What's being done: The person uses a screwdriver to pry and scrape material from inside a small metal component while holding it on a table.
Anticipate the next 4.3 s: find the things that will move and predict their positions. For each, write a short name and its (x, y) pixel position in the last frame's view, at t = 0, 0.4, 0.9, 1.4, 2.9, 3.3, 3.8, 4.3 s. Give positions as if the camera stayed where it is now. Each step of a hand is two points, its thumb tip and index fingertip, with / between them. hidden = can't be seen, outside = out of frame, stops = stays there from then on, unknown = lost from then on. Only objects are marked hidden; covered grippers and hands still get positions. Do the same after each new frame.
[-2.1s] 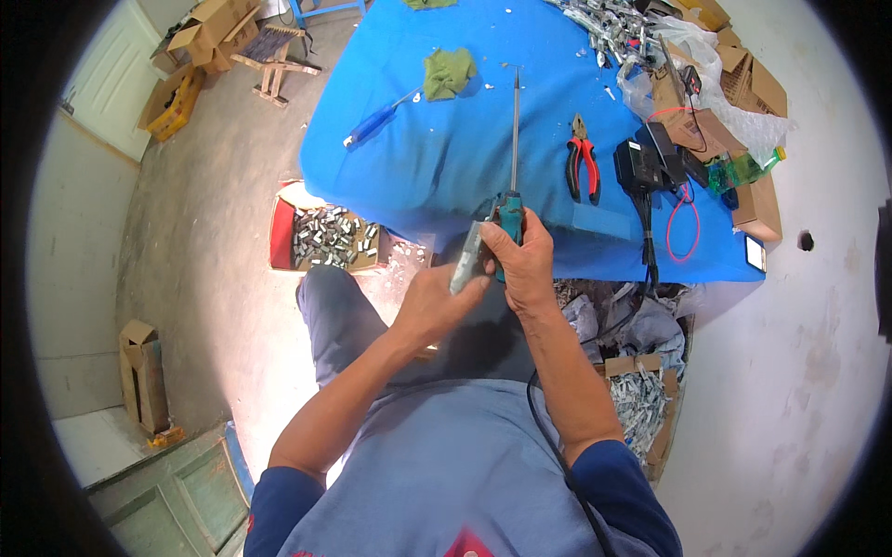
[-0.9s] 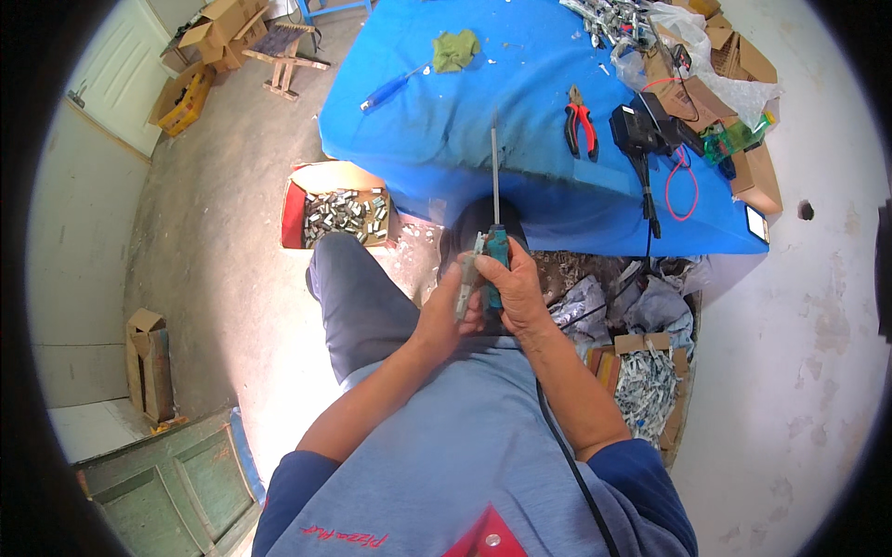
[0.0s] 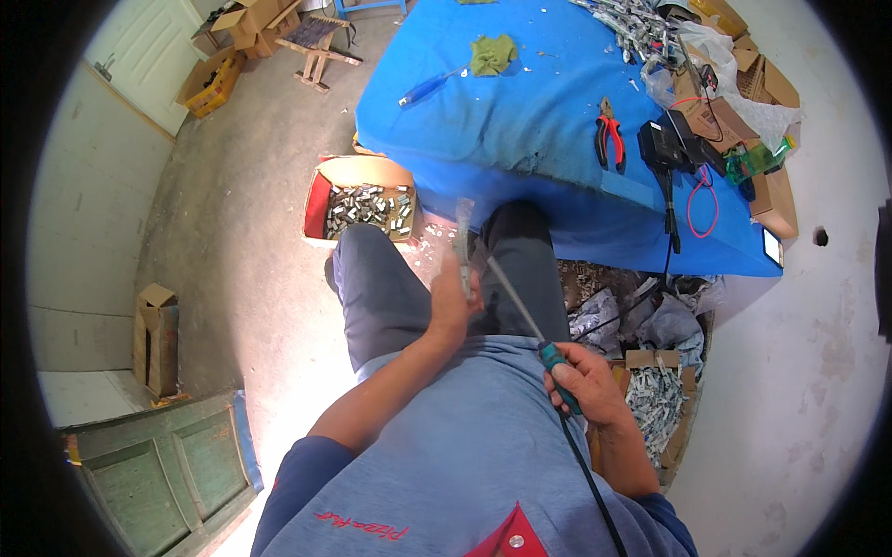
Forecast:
long screwdriver with teal and black handle: (534, 329) (518, 226) (530, 106) (480, 102) (567, 189) (562, 178) (563, 163) (559, 158)
elongated silver metal component: (464, 251) (501, 260) (539, 156) (493, 127) (511, 131) (513, 126) (510, 122) (507, 117)
left hand: (443, 248)/(471, 281) (478, 250)/(503, 284) (486, 192)/(484, 231) (464, 119)/(452, 141) (482, 135)/(477, 123) (477, 134)/(478, 127) stops
right hand: (552, 365)/(542, 350) (506, 274)/(514, 256) (540, 158)/(541, 136) (508, 126)/(503, 110) (586, 225)/(587, 197) (577, 219)/(580, 189) (587, 206)/(585, 172) (583, 201)/(579, 163)

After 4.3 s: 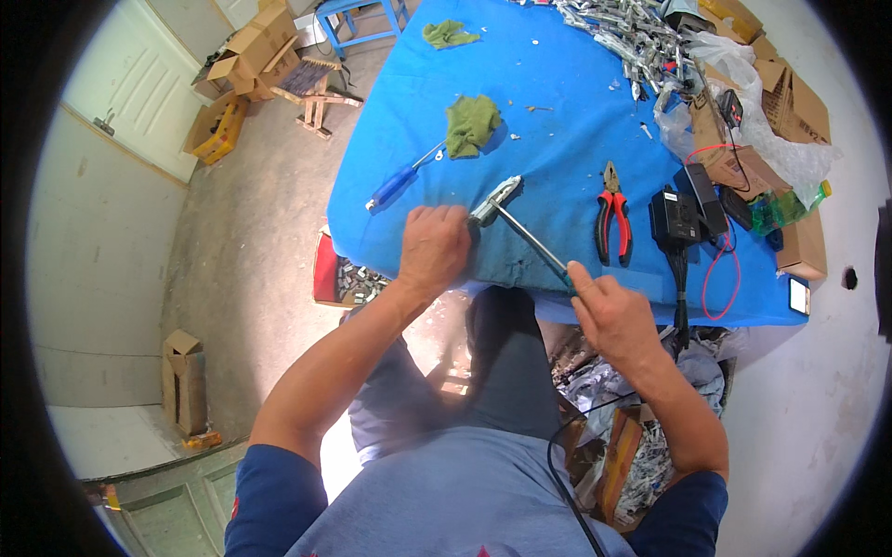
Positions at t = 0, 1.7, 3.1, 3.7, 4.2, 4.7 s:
long screwdriver with teal and black handle: (549, 256) (557, 245) (555, 234) (552, 223) (577, 180) (561, 174)
right hand: (576, 305)/(573, 263) (606, 282)/(601, 259) (612, 264)/(603, 237) (618, 247)/(603, 218) (614, 192)/(610, 170) (592, 150)/(604, 151)

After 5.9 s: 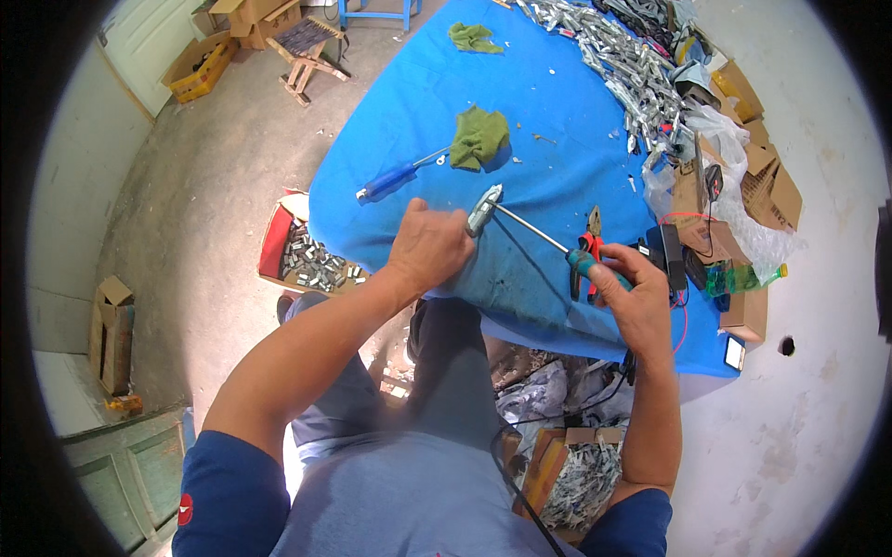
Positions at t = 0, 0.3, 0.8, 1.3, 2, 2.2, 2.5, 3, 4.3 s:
long screwdriver with teal and black handle: (563, 249) (552, 248) (507, 256) (561, 264) (548, 247) (538, 242) (546, 248) (545, 251) (552, 277)
right hand: (594, 269)/(598, 255) (574, 283)/(578, 252) (526, 303)/(528, 282) (588, 304)/(583, 286) (567, 286)/(571, 259) (553, 286)/(563, 257) (572, 278)/(566, 257) (562, 284)/(556, 255) (580, 308)/(570, 286)

